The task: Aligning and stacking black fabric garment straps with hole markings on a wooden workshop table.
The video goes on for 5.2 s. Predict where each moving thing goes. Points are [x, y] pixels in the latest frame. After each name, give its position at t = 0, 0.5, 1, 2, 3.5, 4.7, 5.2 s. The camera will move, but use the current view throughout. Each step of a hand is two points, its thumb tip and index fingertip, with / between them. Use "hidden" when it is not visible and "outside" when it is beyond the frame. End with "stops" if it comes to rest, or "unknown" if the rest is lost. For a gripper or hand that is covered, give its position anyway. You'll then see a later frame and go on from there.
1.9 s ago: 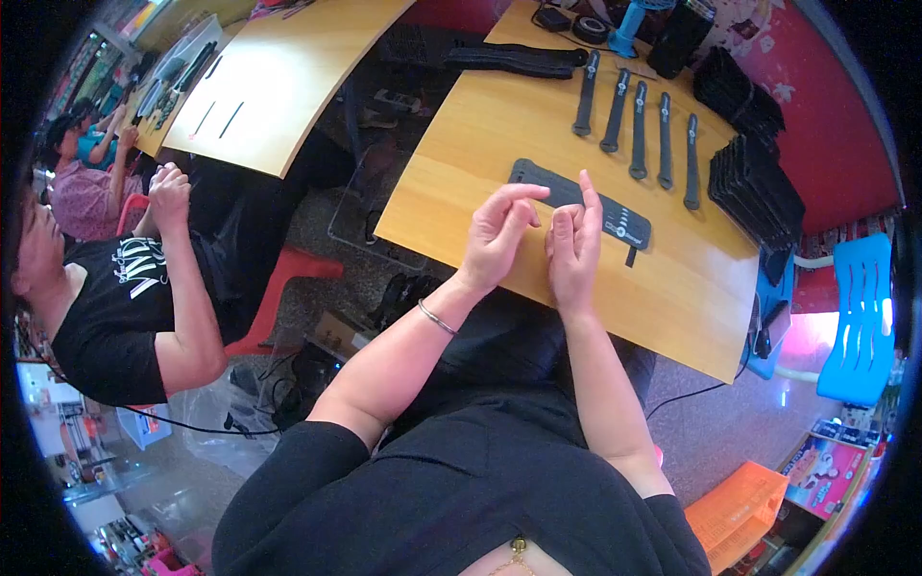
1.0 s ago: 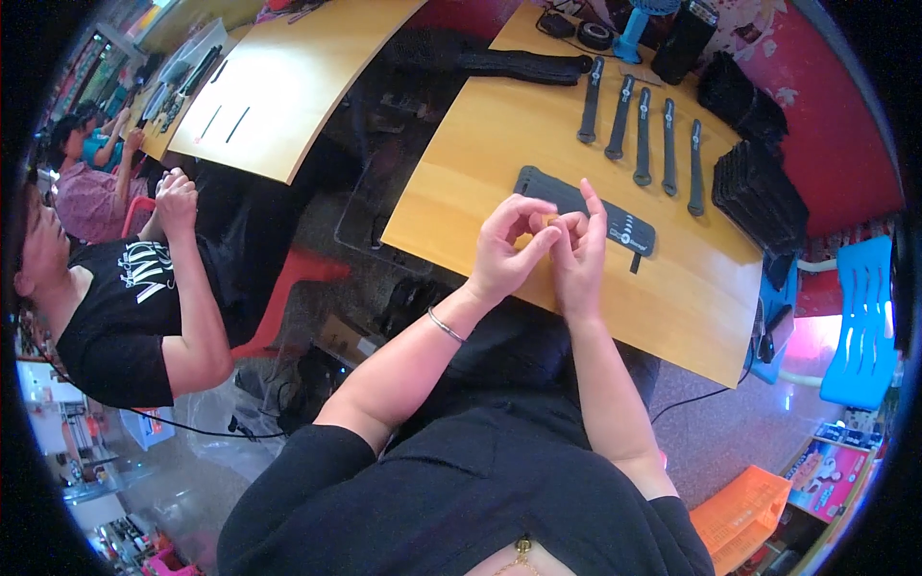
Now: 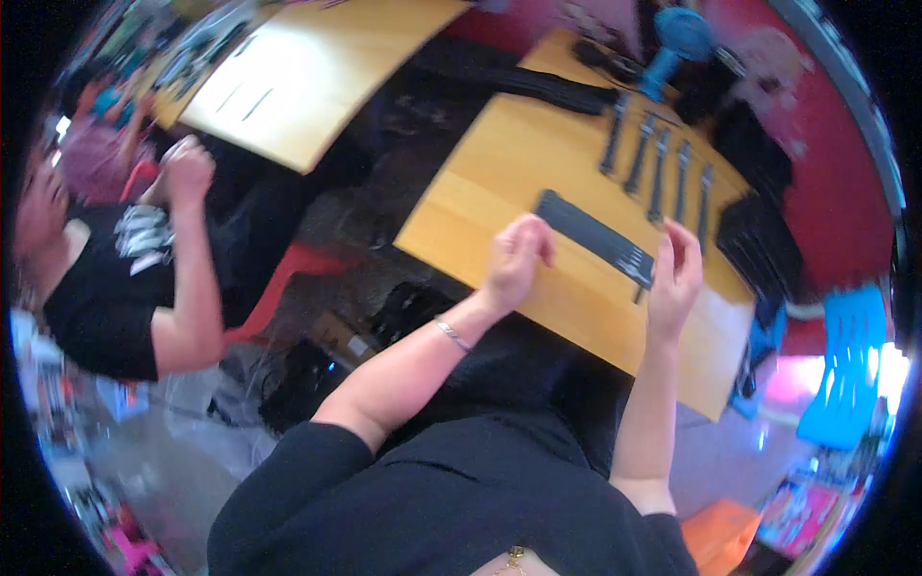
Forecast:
black fabric strap with white logo: [705, 209] [704, 199] [692, 203] [694, 229] [591, 257] [595, 250] [596, 249]
left hand: [539, 219]/[550, 243] [552, 227]/[553, 223] [552, 229]/[550, 228] [564, 246]/[566, 235] [527, 218]/[532, 209] stops
right hand: [669, 234]/[671, 223] [702, 226]/[711, 213] [693, 230]/[711, 222] [665, 256]/[669, 247] [649, 299]/[648, 284] [654, 287]/[659, 285] [653, 284]/[665, 292]

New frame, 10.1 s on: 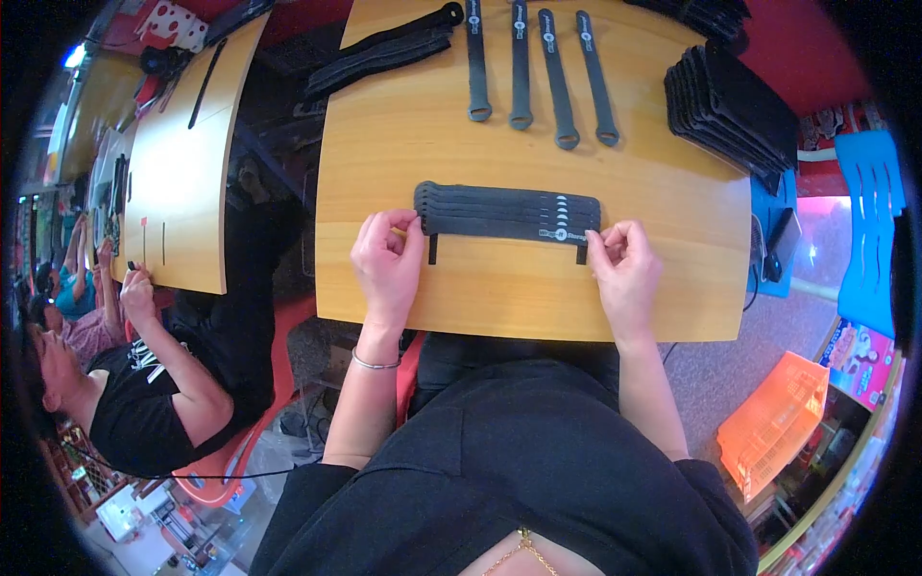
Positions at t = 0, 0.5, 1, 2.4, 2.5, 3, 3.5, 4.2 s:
black fabric strap with white logo: [596, 78] [596, 78] [596, 78] [600, 73] [623, 67] [624, 244] [523, 277] [507, 246]
left hand: [419, 219]/[415, 216] [419, 219]/[416, 216] [414, 221]/[410, 213] [554, 289]/[561, 240] [560, 283]/[566, 230] [522, 267]/[534, 259] [441, 268]/[443, 258] [420, 235]/[419, 232]
right hand: [594, 231]/[612, 240] [594, 232]/[612, 239] [592, 231]/[609, 228] [614, 100]/[627, 83] [618, 98]/[627, 85] [564, 260]/[580, 245] [606, 289]/[607, 276] [605, 251]/[602, 240]

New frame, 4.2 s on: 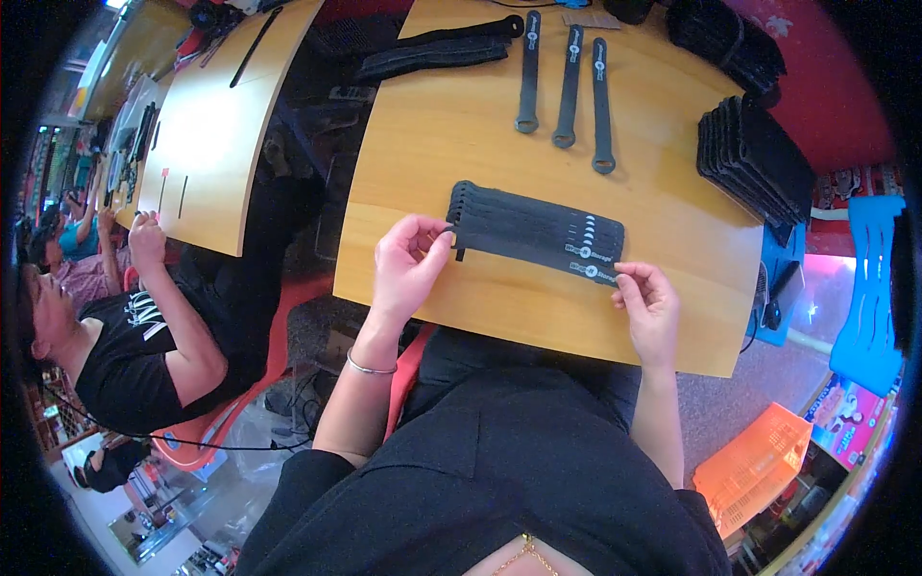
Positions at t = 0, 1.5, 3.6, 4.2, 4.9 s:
right hand: [623, 274]/[621, 263] [616, 263]/[630, 262] [612, 260]/[629, 260] [631, 264]/[641, 257] [609, 292]/[608, 275]

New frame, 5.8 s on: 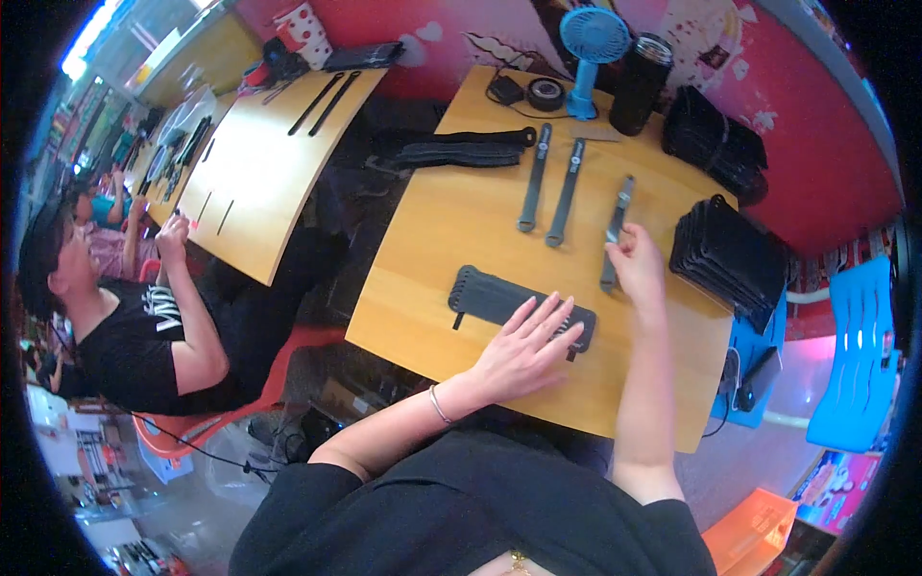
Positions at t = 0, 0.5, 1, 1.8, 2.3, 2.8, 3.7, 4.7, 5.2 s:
black fabric strap with white logo: [615, 230] [595, 357] [517, 350] [515, 331] stops
left hand: [566, 372]/[580, 316] [528, 352]/[535, 343] [453, 328]/[454, 319] [452, 302]/[451, 296] stops
right hand: [610, 244]/[626, 225] [574, 355]/[581, 350] [588, 377]/[593, 367] [588, 356]/[594, 350] [588, 352]/[593, 347] stops

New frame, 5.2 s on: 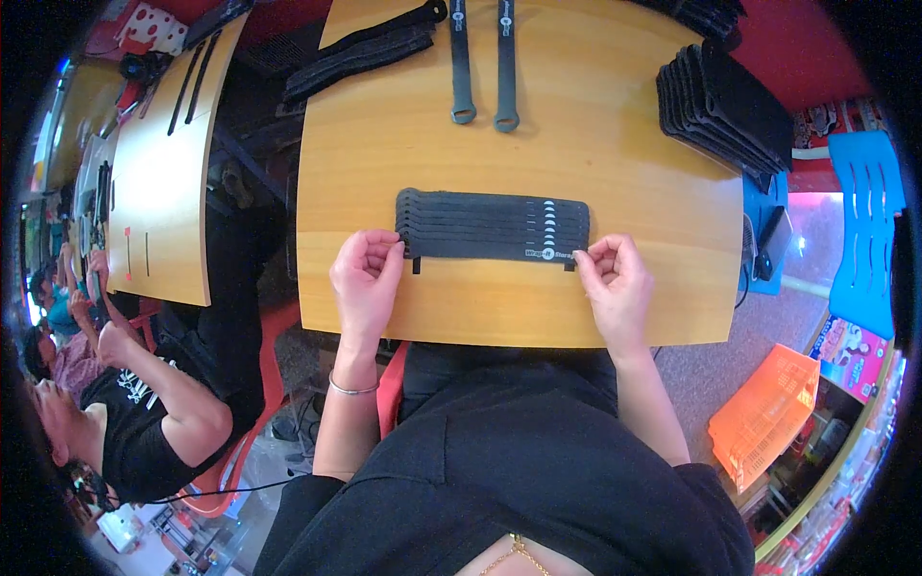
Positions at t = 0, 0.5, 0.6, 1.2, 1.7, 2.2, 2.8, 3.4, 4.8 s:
black fabric strap with white logo: [507, 66] [507, 66] [507, 66] [507, 66] [507, 66] [507, 66] [507, 66] [507, 66] [580, 80]
right hand: [584, 250]/[598, 251] [584, 251]/[598, 250] [584, 251]/[598, 250] [583, 251]/[596, 244] [585, 251]/[597, 243] [584, 249]/[597, 239] [584, 249]/[598, 238] [602, 251]/[605, 240] [577, 104]/[583, 82]

